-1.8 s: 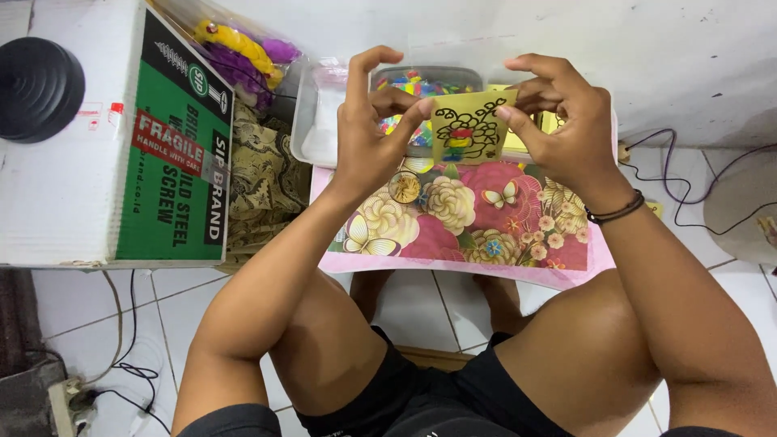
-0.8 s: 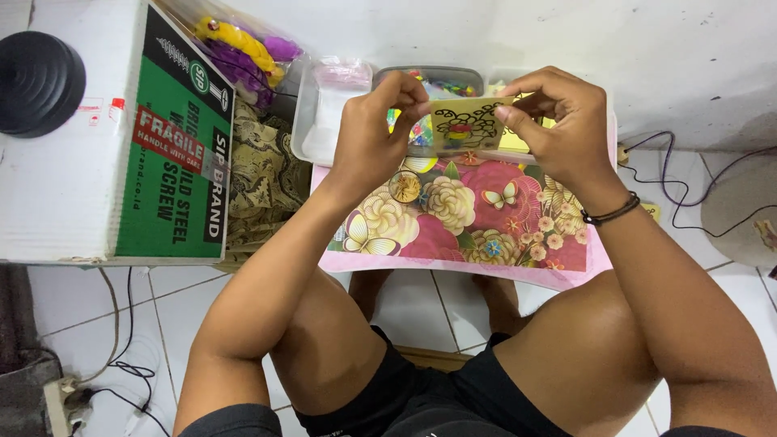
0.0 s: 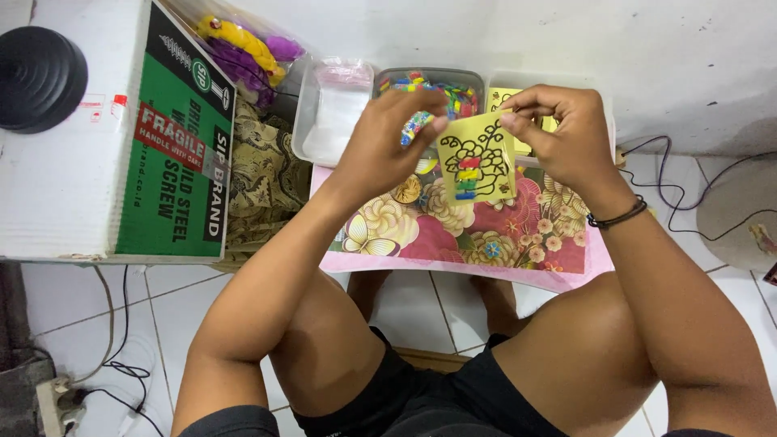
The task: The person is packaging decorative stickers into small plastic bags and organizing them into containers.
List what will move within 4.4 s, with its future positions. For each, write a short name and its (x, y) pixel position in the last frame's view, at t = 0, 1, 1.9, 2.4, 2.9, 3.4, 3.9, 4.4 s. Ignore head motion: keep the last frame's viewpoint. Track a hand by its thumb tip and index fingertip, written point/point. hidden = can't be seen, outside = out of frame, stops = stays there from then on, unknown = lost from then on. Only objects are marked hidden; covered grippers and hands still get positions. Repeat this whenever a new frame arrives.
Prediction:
clear bag packed with yellow flower card and colored pieces: (476, 158) (461, 172) (485, 172) (489, 166) (475, 181) (467, 186) (486, 176) (486, 175)
left hand: (442, 118)/(449, 108) (440, 145)/(438, 141) (435, 162)/(435, 163) (438, 128)/(433, 133) (448, 161)/(449, 155) (441, 164)/(428, 164) (414, 167)/(411, 170) (453, 155)/(452, 123)
right hand: (507, 118)/(502, 107) (483, 136)/(482, 116) (493, 127)/(498, 134) (500, 124)/(505, 134) (481, 140)/(492, 150) (471, 143)/(489, 155) (488, 136)/(508, 135) (493, 137)/(510, 139)

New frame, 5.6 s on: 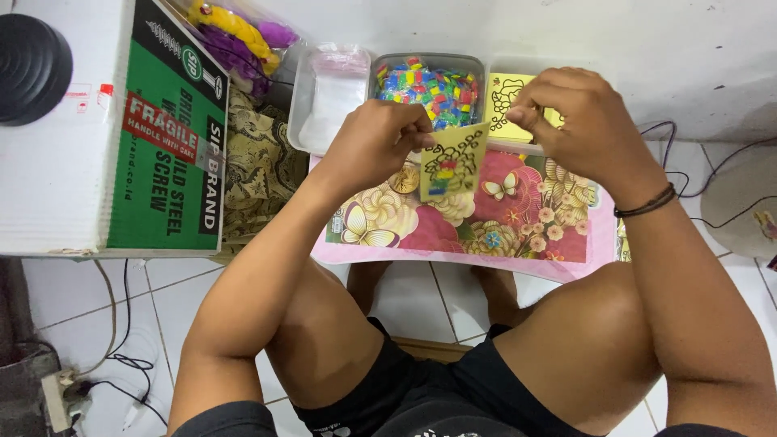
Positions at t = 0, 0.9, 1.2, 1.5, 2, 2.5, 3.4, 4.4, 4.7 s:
clear bag packed with yellow flower card and colored pieces: (453, 161) (498, 152) (493, 155) (496, 152) (477, 178) (469, 178) (467, 188) (466, 183) (464, 167)
left hand: (424, 141)/(424, 137) (440, 158)/(428, 144) (449, 167)/(462, 125) (440, 163)/(462, 108) (463, 159)/(472, 124) (455, 148)/(455, 145) (448, 154)/(442, 156) (448, 175)/(464, 121) (445, 159)/(463, 108)
right hand: (508, 116)/(523, 117) (514, 115)/(523, 121) (510, 117)/(517, 123) (518, 113)/(518, 109) (486, 137)/(497, 146) (484, 142)/(510, 146) (486, 152)/(535, 156) (496, 155)/(525, 167) (511, 126)/(523, 164)

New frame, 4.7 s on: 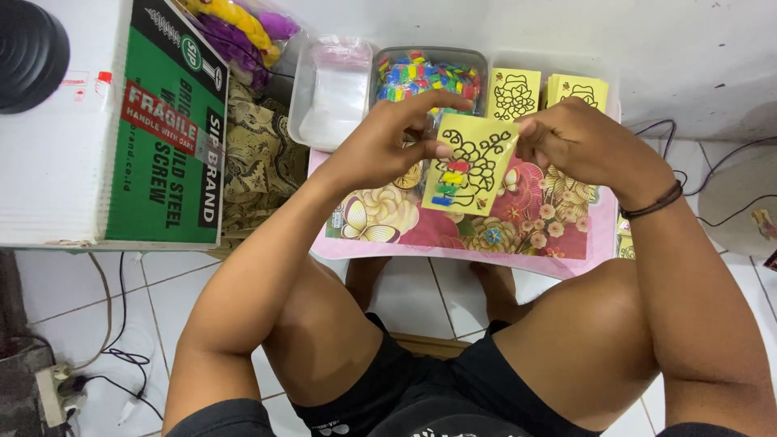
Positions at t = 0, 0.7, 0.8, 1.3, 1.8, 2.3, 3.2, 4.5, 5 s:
clear bag packed with yellow flower card and colored pieces: (469, 164) (489, 137) (489, 133) (482, 111) (491, 106) (487, 107) (537, 103) (723, 250) (657, 273)
left hand: (450, 156)/(469, 105) (453, 150)/(459, 90) (449, 145)/(451, 85) (443, 121)/(440, 70) (449, 119)/(434, 127) (448, 112)/(437, 125) (424, 164)/(420, 161) (417, 155)/(421, 141) (414, 162)/(417, 149)
right hand: (517, 124)/(527, 162) (517, 116)/(540, 138) (518, 117)/(539, 138) (521, 114)/(525, 119) (530, 98)/(532, 107) (527, 114)/(534, 115) (577, 92)/(579, 95) outside (695, 285)/(688, 289)

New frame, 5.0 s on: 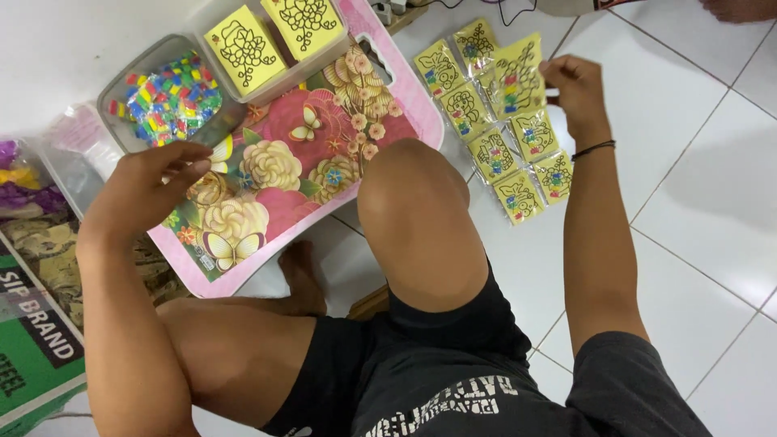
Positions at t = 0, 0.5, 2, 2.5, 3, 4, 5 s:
clear bag packed with yellow flower card and colored pieces: (515, 79) (477, 105) (465, 104) (470, 98) hidden hidden hidden
left hand: (201, 168)/(203, 154) (198, 169)/(198, 151) (209, 170)/(213, 153) (190, 172)/(199, 159) (183, 203)/(190, 186) (176, 197)/(181, 194) (170, 172)/(166, 186)
right hand: (542, 65)/(541, 73) (489, 96)/(495, 98) (471, 112)/(477, 90) (493, 174)/(489, 169) (544, 142)/(537, 140) (421, 55)/(454, 40) (323, 151)/(327, 124)

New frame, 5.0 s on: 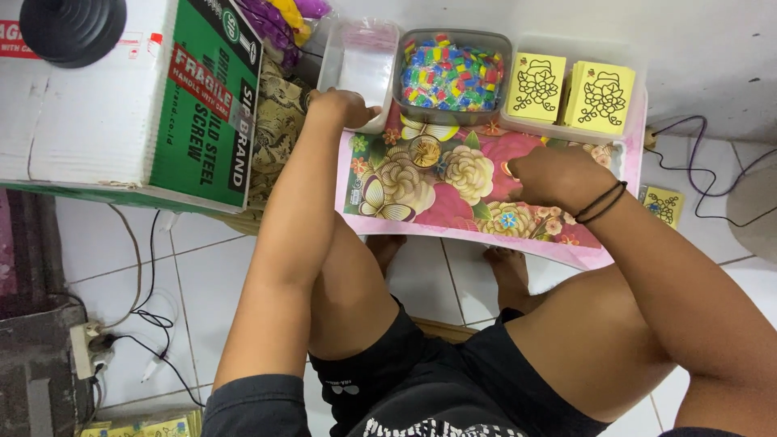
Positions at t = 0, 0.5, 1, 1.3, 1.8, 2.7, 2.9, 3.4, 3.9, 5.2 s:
empty clear plastic bag: hidden (371, 67) (422, 65) (474, 97) (472, 84) (484, 94) (492, 102) (485, 155) (486, 142) (485, 118)
left hand: (378, 107)/(356, 110) (355, 83)/(354, 75) (409, 63)/(420, 62) (452, 110)/(467, 104) (442, 75)/(432, 73) (437, 81)/(422, 77) (446, 95)/(429, 54) (469, 123)/(471, 112) (462, 127)/(463, 122) (463, 107)/(460, 99)
right hand: (511, 198)/(524, 180) (517, 196)/(533, 179) (511, 152)/(526, 120) (480, 142)/(498, 69) (518, 119)/(519, 107) (552, 77)/(571, 36) (543, 85)/(555, 46) (511, 116)/(511, 76) (519, 114)/(510, 78) (525, 113)/(512, 92)

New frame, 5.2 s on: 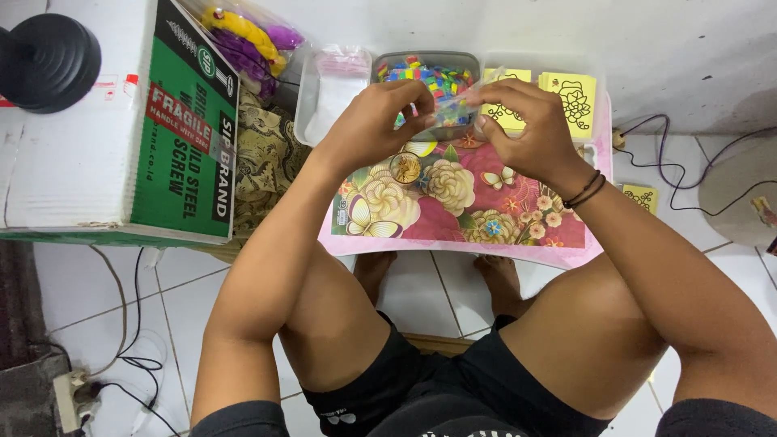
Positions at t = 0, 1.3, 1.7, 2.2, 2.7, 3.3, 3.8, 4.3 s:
empty clear plastic bag: (449, 129) (439, 147) (437, 134) (436, 134) (433, 135) stops
left hand: (428, 120)/(424, 113) (429, 181)/(437, 114) (417, 167)/(427, 104) (415, 168)/(429, 103) stops
right hand: (486, 122)/(471, 103) (457, 169)/(456, 167) (537, 77)/(533, 76) (514, 128)/(526, 127) (517, 125)/(531, 111) (531, 116)/(538, 109) (521, 110)/(536, 109) (535, 104)/(541, 110)

